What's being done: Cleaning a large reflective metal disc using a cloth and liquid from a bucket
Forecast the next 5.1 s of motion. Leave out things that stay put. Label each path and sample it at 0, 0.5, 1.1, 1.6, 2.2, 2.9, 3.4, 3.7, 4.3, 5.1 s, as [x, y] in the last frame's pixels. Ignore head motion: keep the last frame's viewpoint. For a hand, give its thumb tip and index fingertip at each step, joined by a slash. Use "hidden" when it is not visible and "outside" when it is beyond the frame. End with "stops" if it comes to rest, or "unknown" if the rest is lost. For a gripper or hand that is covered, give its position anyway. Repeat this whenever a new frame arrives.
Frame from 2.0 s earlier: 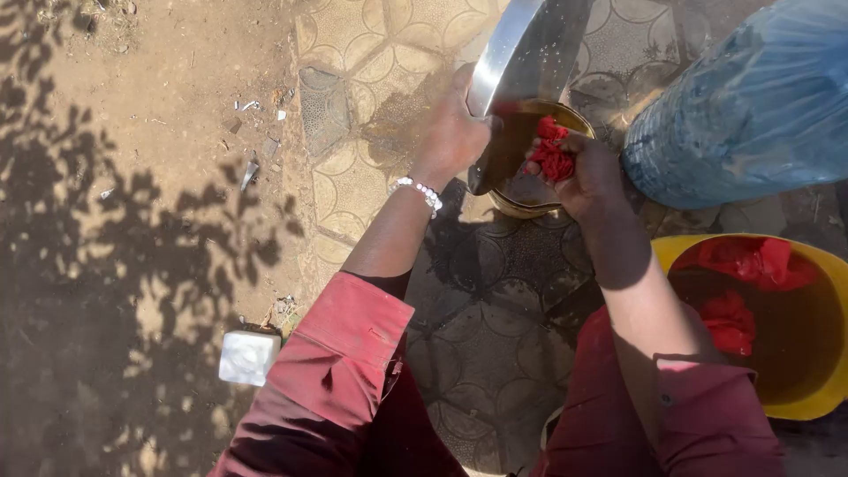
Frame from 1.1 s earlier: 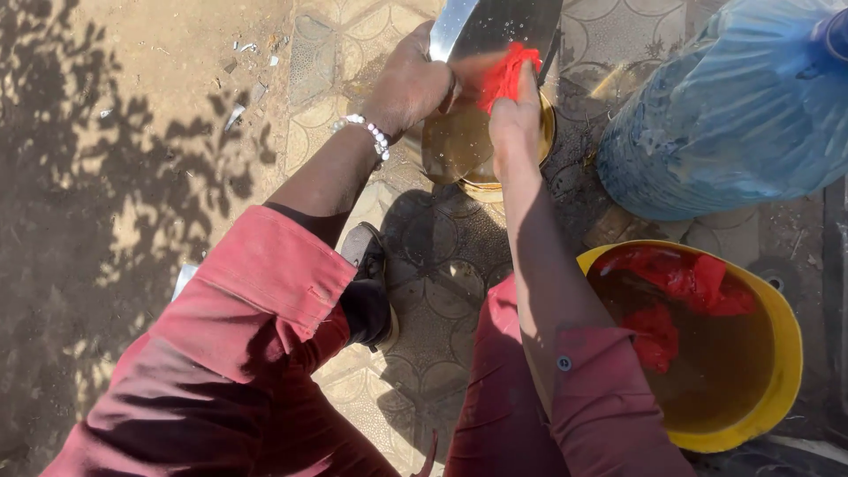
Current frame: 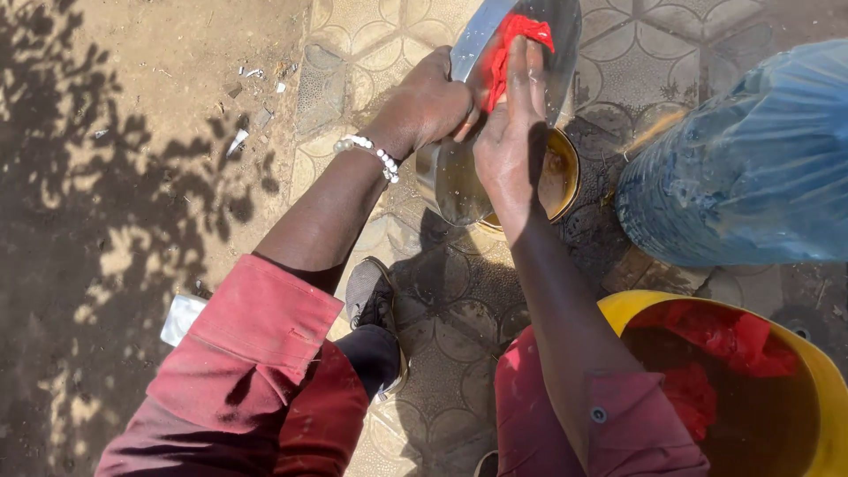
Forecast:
round shiny metal disc: [501, 99] [500, 107] [500, 101] [501, 109] [500, 108] [501, 110] [508, 109] [500, 109] [501, 116] [494, 108]
red cleaning cloth: [517, 53] [525, 64] [541, 48] [491, 39] [489, 37] [523, 22] [501, 31] [488, 43] [489, 44] [490, 61]
left hand: [452, 121]/[471, 88] [456, 135]/[452, 91] [453, 128]/[457, 95] [465, 95]/[467, 87] [490, 74]/[472, 82] [478, 103]/[484, 91] [474, 132]/[481, 99] [467, 114]/[473, 118] [504, 71]/[501, 91] [498, 106]/[484, 97]
right hand: [514, 108]/[521, 39] [528, 117]/[545, 49] [533, 113]/[548, 46] [507, 85]/[515, 25] [517, 90]/[500, 21] [555, 72]/outside [551, 93]/[500, 15] [521, 79]/[478, 33] [524, 79]/[481, 33] [495, 80]/[487, 55]

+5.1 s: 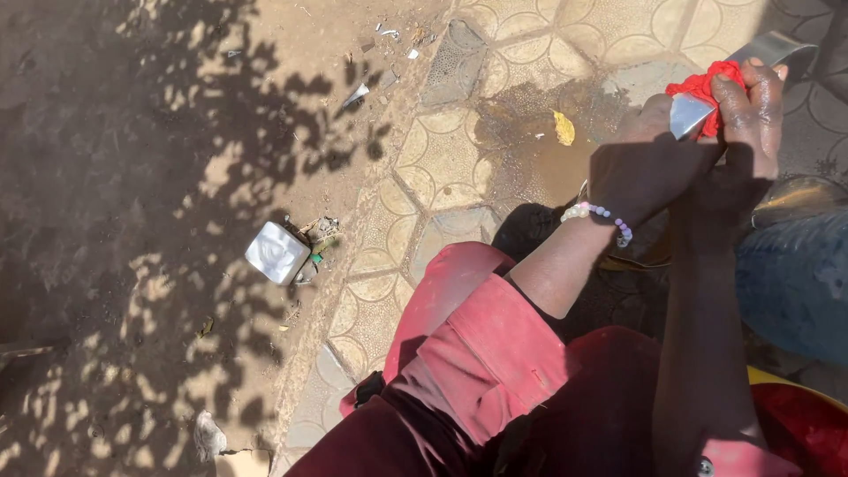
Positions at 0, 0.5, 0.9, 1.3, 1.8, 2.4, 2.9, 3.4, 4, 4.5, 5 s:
round shiny metal disc: [702, 139] [694, 120] [705, 110] [684, 113] [717, 133] [714, 157] [739, 166] [697, 204] [695, 103] [707, 100] [730, 106]
red cleaning cloth: [708, 90] [705, 73] [780, 45] [716, 43] [777, 108] [833, 78] outside outside [723, 210] [645, 231] [664, 253]
left hand: [726, 141]/[681, 124] [713, 113]/[671, 120] [660, 150]/[665, 126] [672, 141]/[654, 122] [709, 160]/[752, 126] [694, 159]/[700, 139] [674, 160]/[692, 147] [722, 154]/[689, 148] [689, 91]/[651, 50] [716, 115]/[707, 110] [739, 117]/[730, 114]
right hand: [698, 109]/[713, 84] [701, 94]/[709, 70] [787, 92]/[792, 18] [732, 94]/[731, 32] [760, 142]/[796, 84] [816, 152]/outside [836, 190]/outside outside [617, 242]/[621, 235] [660, 198]/[644, 200] [673, 212]/[672, 214]

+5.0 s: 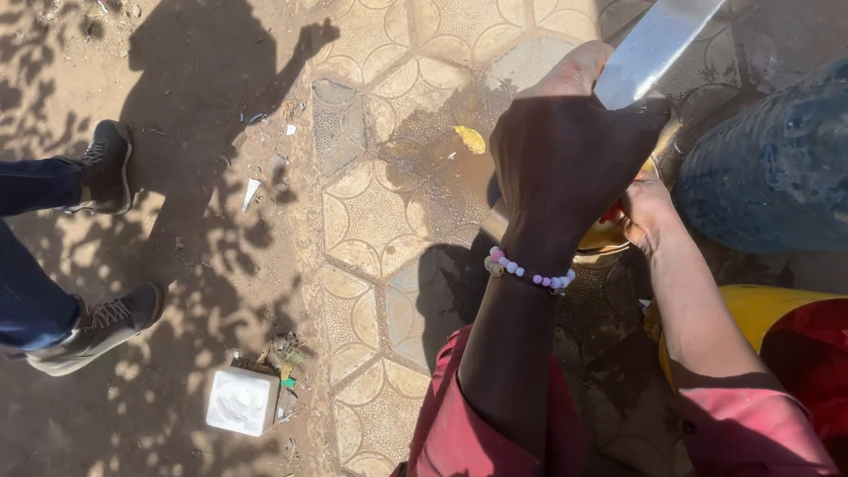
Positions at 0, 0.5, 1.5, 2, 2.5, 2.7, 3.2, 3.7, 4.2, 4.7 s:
round shiny metal disc: [633, 86] [656, 89] [658, 91] [679, 99] [675, 101] [639, 93] [610, 85] [598, 142] [594, 164] [619, 170]
red cleaning cloth: [615, 212] hidden hidden hidden hidden hidden [605, 191] [617, 168] [667, 143] [662, 70]
left hand: [651, 97]/[635, 91] [694, 91]/[649, 95] [673, 107]/[647, 107] [687, 121]/[660, 114] [694, 115]/[659, 114] [667, 111]/[634, 110] [662, 91]/[611, 74] [605, 170]/[585, 188] [593, 236]/[564, 242] [646, 221]/[614, 184]
right hand: [604, 171]/[604, 174] [630, 162]/[620, 146] [690, 121]/[654, 128] [702, 129]/[666, 135] [671, 174]/[665, 153] [617, 208]/[623, 195] [588, 167]/[589, 167] [594, 142]/[589, 181] [677, 135]/[691, 134] [652, 57]/[661, 40]

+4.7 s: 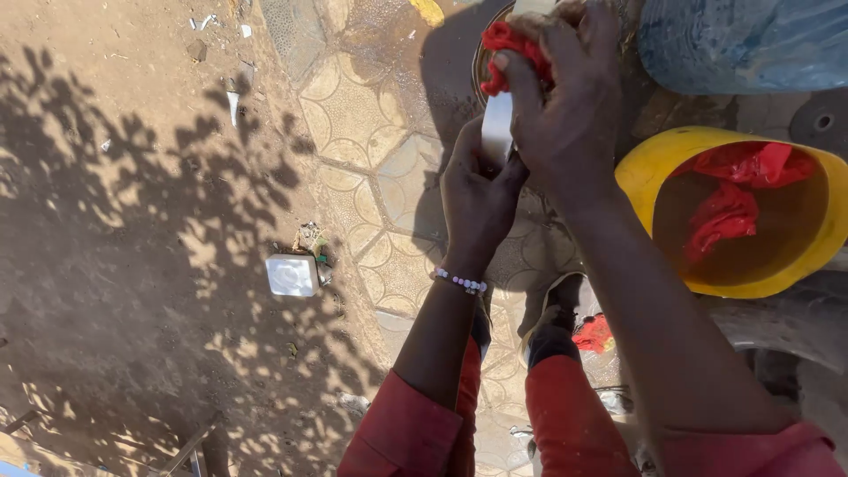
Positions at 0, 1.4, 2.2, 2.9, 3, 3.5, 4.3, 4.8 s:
round shiny metal disc: [510, 113] [550, 49] [528, 41] [516, 61] [515, 71] [521, 83] [496, 98] [484, 111]
red cleaning cloth: [514, 56] outside [518, 53] [506, 65] [529, 9] [561, 4] [505, 46] [505, 53]
left hand: [527, 154]/[509, 122] [546, 123]/[530, 112] [535, 131]/[507, 137] [525, 137]/[511, 131] [520, 152]/[513, 134] [512, 182]/[503, 177] [503, 185]/[490, 185] [493, 196]/[475, 190]
right hand: [505, 48]/[513, 28] outside [520, 50]/[517, 19] [507, 61]/[503, 33] outside outside [519, 42]/[510, 6] [509, 45]/[495, 32]

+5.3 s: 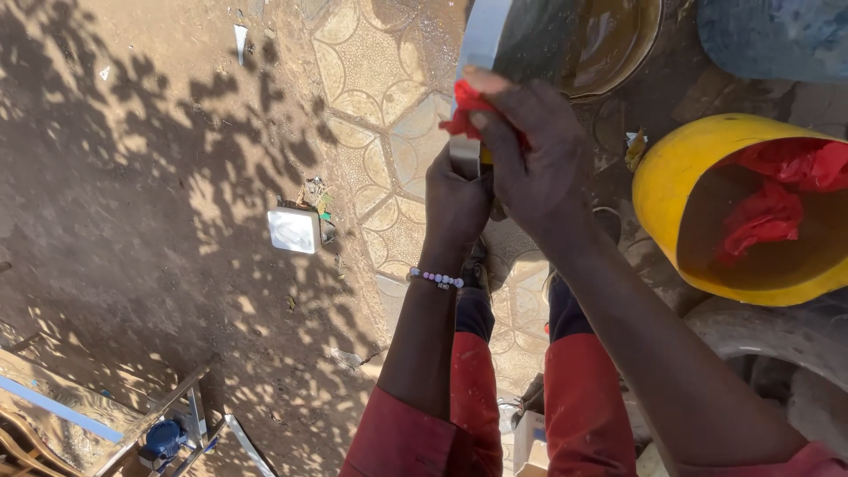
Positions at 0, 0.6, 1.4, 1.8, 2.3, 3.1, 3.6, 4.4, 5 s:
round shiny metal disc: [519, 66] [509, 71] [525, 90] [549, 69] [544, 81] [462, 18] [478, 8] outside outside
red cleaning cloth: [470, 111] [460, 115] outside outside outside [619, 6] [616, 27] outside outside
left hand: [502, 165]/[488, 170] [498, 174]/[474, 174] [505, 206]/[483, 201] [516, 199]/[507, 187] [493, 197]/[482, 185] [400, 37]/outside outside outside outside
right hand: [483, 109]/[471, 75] [471, 109]/[465, 90] outside outside outside [560, 58]/[559, 48] [619, 48]/[603, 47] outside outside

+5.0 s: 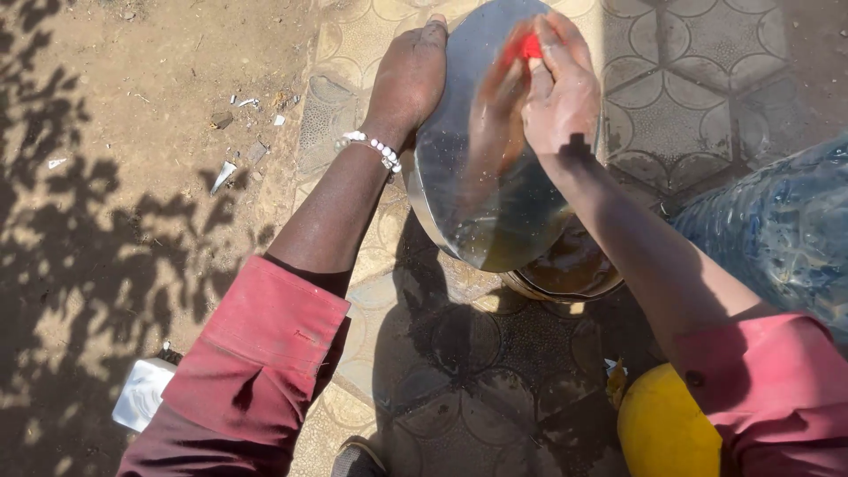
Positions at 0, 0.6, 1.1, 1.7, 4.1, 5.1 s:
round shiny metal disc: [501, 135] [503, 133] [498, 137] [505, 139] [537, 131] [518, 132]
red cleaning cloth: [533, 46] [484, 37] [510, 29] [468, 32] outside outside
left hand: [436, 13]/[440, 67] [428, 24]/[433, 71] [431, 22]/[441, 61] [446, 36]/[444, 69] [499, 6]/[452, 56] [521, 84]/[511, 65]
right hand: [544, 41]/[552, 13] [498, 46]/[476, 11] [521, 87]/[509, 36] [478, 38]/[450, 3] outside outside

